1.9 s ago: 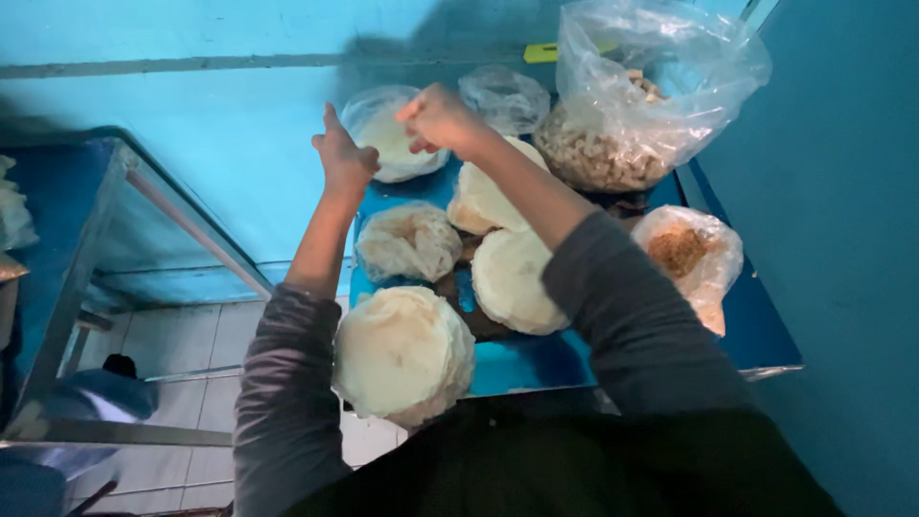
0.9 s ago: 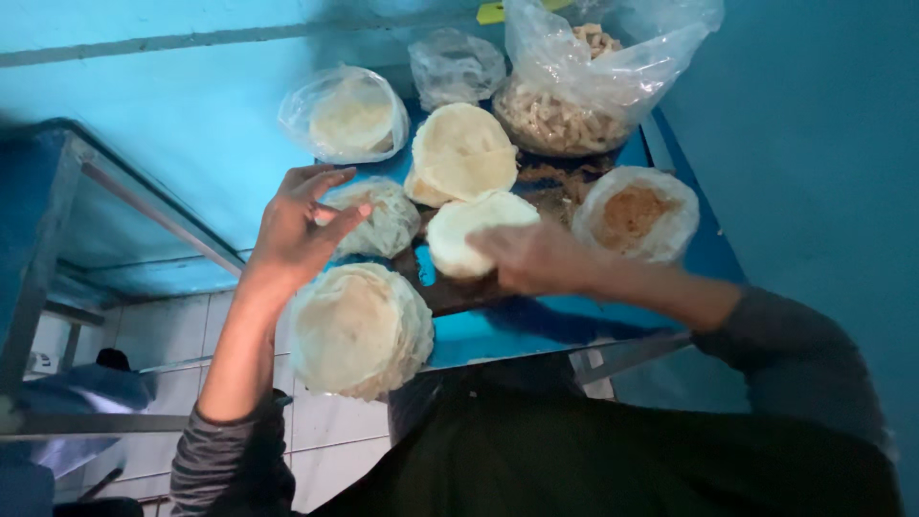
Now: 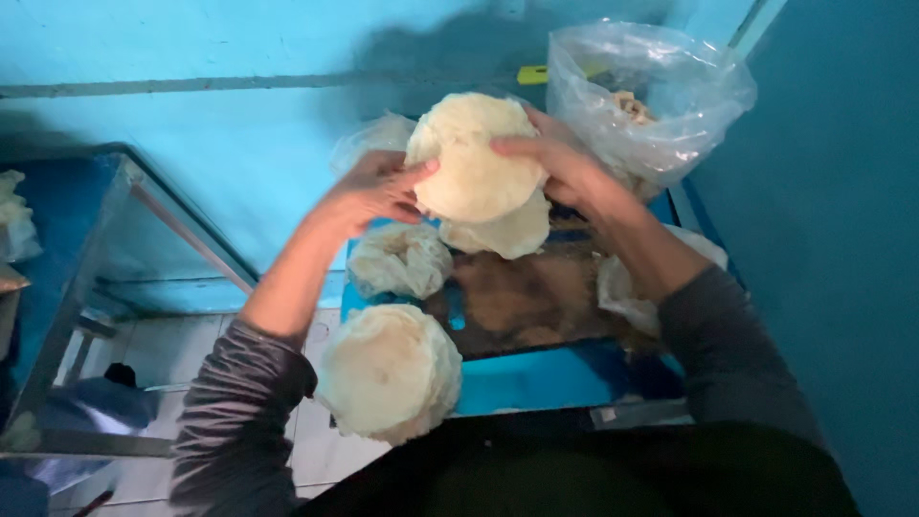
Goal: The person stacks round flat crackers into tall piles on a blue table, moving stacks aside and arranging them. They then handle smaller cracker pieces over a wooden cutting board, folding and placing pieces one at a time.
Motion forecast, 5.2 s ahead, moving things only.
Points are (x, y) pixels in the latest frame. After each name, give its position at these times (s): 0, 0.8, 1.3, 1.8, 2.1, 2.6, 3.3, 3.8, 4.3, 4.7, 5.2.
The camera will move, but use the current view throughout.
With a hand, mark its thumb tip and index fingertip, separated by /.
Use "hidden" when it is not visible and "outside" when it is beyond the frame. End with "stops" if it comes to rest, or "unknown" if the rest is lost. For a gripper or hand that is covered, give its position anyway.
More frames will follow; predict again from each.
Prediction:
clear plastic bag of round crackers: (373, 146) (387, 166) (398, 159) (388, 171) (383, 152) (382, 149) (394, 155) (397, 161) (394, 184) stops
stack of round white crackers: (474, 158) (401, 153) (402, 158) (381, 162) stops
stack of round white crackers: (386, 368) (386, 368) (386, 368) (386, 368) (386, 368) (386, 368) (386, 368) (386, 368) (380, 370) (377, 358) (371, 343)
left hand: (427, 159)/(429, 171) (366, 151)/(370, 127) (364, 142)/(362, 118) (381, 195)/(339, 164) (373, 186)/(356, 150) (363, 174)/(343, 132) (379, 180)/(369, 175) (375, 171)/(344, 142) (283, 292)/(265, 263) (314, 434)/(303, 415) (384, 402)/(333, 398)
right hand: (499, 140)/(489, 114) (397, 126)/(440, 110) (418, 75)/(436, 91) (418, 188)/(405, 172) (391, 160)/(403, 148) (364, 182)/(384, 161) (435, 138)/(440, 141) (461, 133)/(456, 118) (449, 415)/(371, 379) (427, 393)/(401, 372) (415, 350)/(408, 319)

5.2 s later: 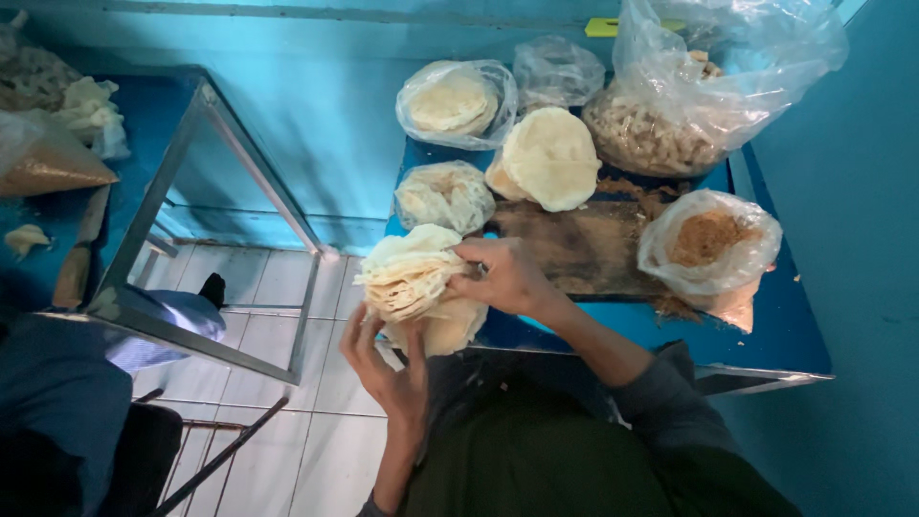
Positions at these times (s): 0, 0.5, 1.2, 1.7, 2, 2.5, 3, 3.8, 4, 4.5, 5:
clear plastic bag of round crackers: (457, 105) (457, 105) (457, 105) (457, 105) (457, 105) (450, 92) (454, 78) (454, 77) (457, 86) (466, 80) (466, 80)
stack of round white crackers: (411, 270) (414, 272) (401, 254) (524, 136) (531, 112) (453, 68) stops
stack of round white crackers: (442, 319) (442, 319) (442, 319) (442, 319) (442, 319) (442, 319) (442, 319) (442, 319) (442, 319) (442, 319) (429, 298)
left hand: (417, 323)/(372, 308) (427, 341)/(423, 327) (429, 352)/(433, 335) (428, 355)/(407, 310) (410, 141)/(370, 102) (418, 43)/(417, 35) (419, 36)/(423, 28) (428, 19)/(426, 10) (449, 51)/outside (339, 291)/(330, 284) (393, 312)/(374, 306)
right hand: (452, 280)/(448, 251) (456, 286)/(448, 256) (431, 267)/(441, 244) (580, 109)/(539, 108) (579, 94)/(553, 90) (481, 40)/(469, 42) (440, 61)/(449, 54) (443, 83)/(433, 68) (435, 83)/(428, 64) (478, 267)/(500, 260) (479, 326)/(498, 270)

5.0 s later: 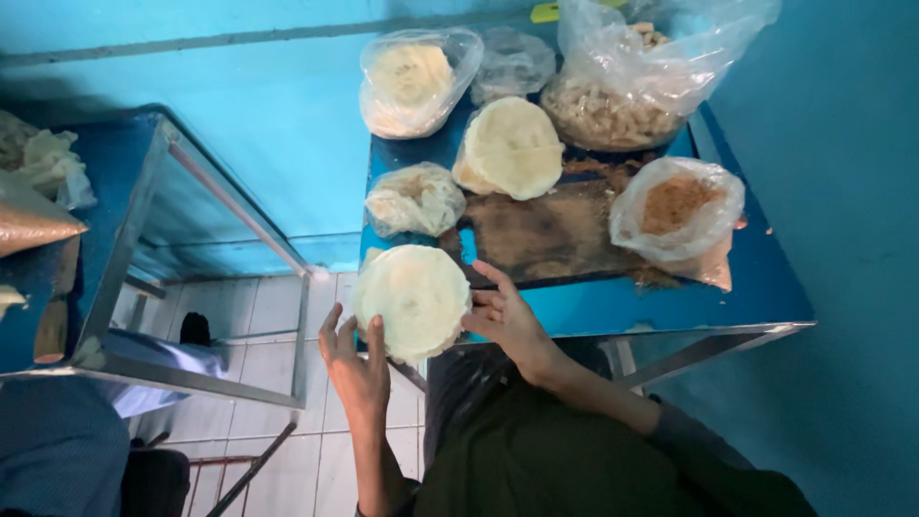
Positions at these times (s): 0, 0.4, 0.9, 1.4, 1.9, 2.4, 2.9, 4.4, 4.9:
stack of round white crackers: (411, 302) (408, 323) (415, 340) (478, 165) (459, 229) (465, 283) (457, 282) (520, 247) (515, 249)
left hand: (378, 321)/(359, 317) (382, 343)/(362, 344) (393, 345)/(365, 342) (373, 174)/(441, 176) (433, 234)/(435, 205) (383, 274)/(444, 257) (397, 331)/(436, 277) (488, 246)/(468, 215) (432, 203)/(390, 155)
right hand: (464, 321)/(477, 264) (466, 300)/(446, 305) (422, 347)/(431, 304) (519, 166)/(488, 159) (487, 234)/(474, 188) (487, 315)/(446, 310) (457, 319)/(459, 300) (549, 255)/(543, 220) (552, 237)/(538, 217)

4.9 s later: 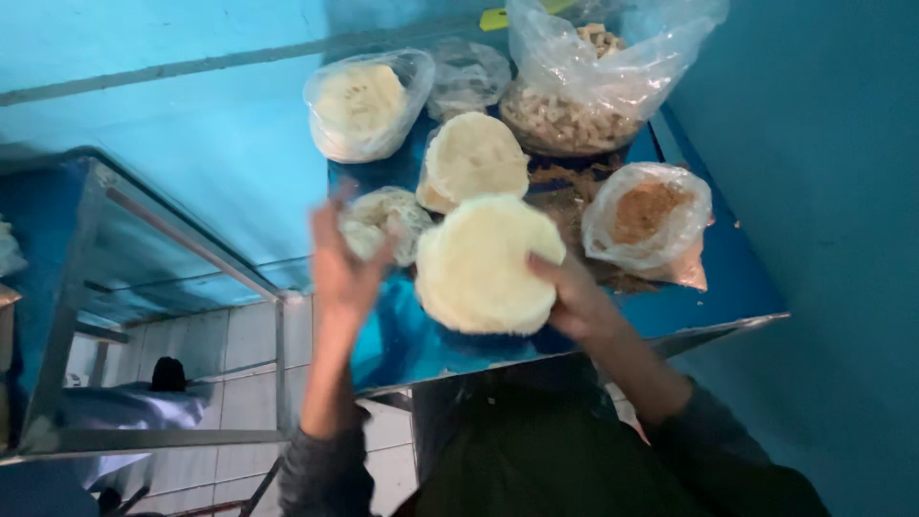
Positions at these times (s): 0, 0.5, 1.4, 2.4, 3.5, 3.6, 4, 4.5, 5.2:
clear plastic bag of round crackers: (365, 106) (351, 124) (364, 117) (360, 98) (365, 114) (355, 113) (351, 106) (353, 109) (373, 100)
stack of round white crackers: (490, 266) (381, 93) (360, 83) (362, 88) (348, 108) hidden hidden hidden hidden
thin stack of round crackers: (477, 159) (477, 159) (477, 159) (477, 159) (367, 74) (363, 90) (335, 65) (333, 74) (351, 54)
left hand: (399, 233)/(348, 187) (305, 86)/(304, 78) (312, 95)/(305, 74) (398, 115)/(396, 67) (311, 73)/(310, 83) (303, 63)/(303, 72) (295, 52)/(292, 59) (291, 92)/(317, 109) (344, 89)/(353, 133)
right hand: (526, 253)/(509, 231) (389, 45)/(376, 48) (364, 137)/(351, 70) (430, 113)/(408, 93) (421, 90)/(404, 62) (382, 108)/(370, 103) (313, 90)/(299, 60) (368, 141)/(327, 96) (377, 122)/(327, 61)

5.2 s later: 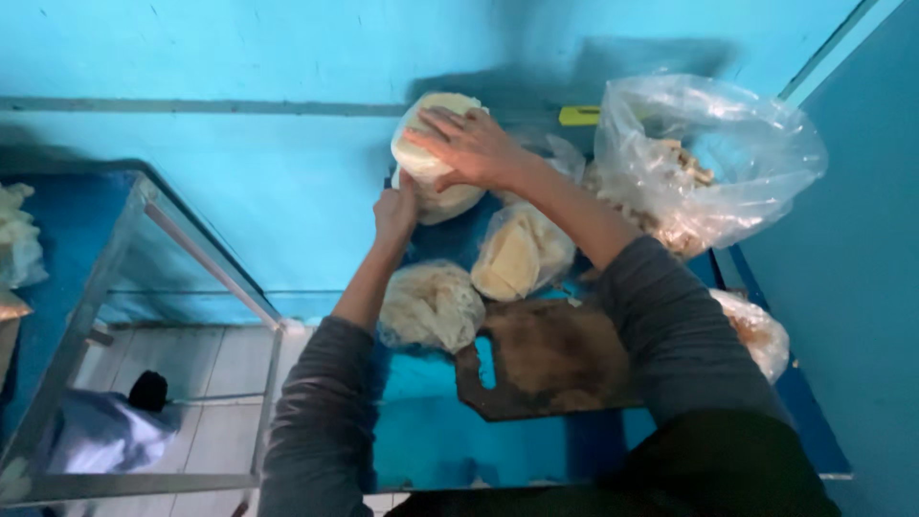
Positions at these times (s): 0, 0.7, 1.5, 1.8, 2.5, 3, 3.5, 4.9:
clear plastic bag of round crackers: (439, 169) (458, 176) (461, 169) (447, 164) (441, 161) (433, 170) (442, 172) (442, 177)
thin stack of round crackers: (441, 135) (464, 152) (467, 148) (453, 122) (446, 136) (432, 135) (440, 149) (449, 158)
left hand: (412, 153)/(406, 191) (444, 145)/(405, 129) (468, 184)/(434, 139) (449, 142)/(421, 117) (462, 174)/(456, 141) (434, 177)/(434, 139) (446, 194)/(446, 162) (472, 208)/(473, 168)
right hand: (439, 191)/(405, 128) (479, 214)/(439, 130) (719, 425)/(696, 374) (812, 436)/(820, 420) (756, 435)/(756, 419) (763, 421)/(750, 399) (516, 163)/(514, 156) (505, 251)/(532, 223)

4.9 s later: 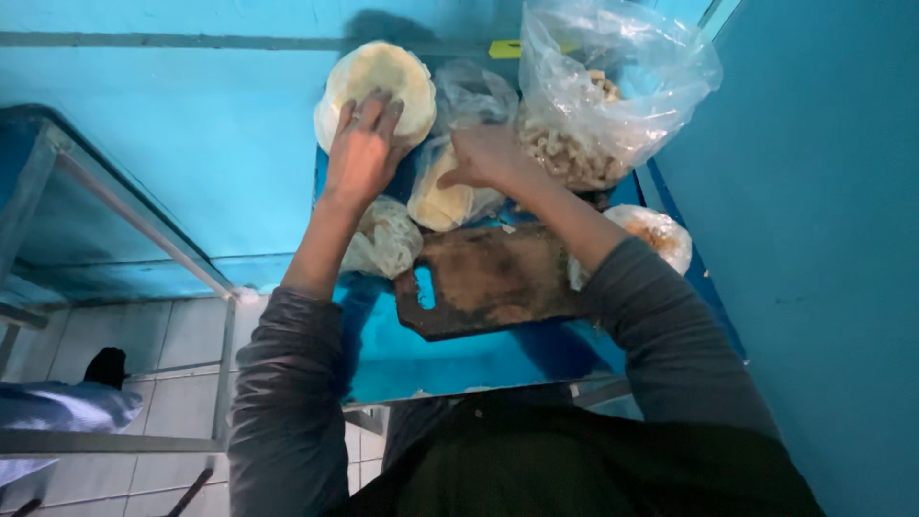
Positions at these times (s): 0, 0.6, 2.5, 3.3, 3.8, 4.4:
left hand: (407, 144)/(403, 101) (316, 264)/(303, 252) (323, 367)/(302, 345) (570, 322)/(571, 285) (526, 240)/(517, 227) (423, 170)/(407, 173)
right hand: (445, 190)/(470, 162) (448, 171)/(449, 161) (807, 334)/(781, 296) (746, 345)/(729, 312) (738, 340)/(721, 307) (753, 327)/(738, 301)

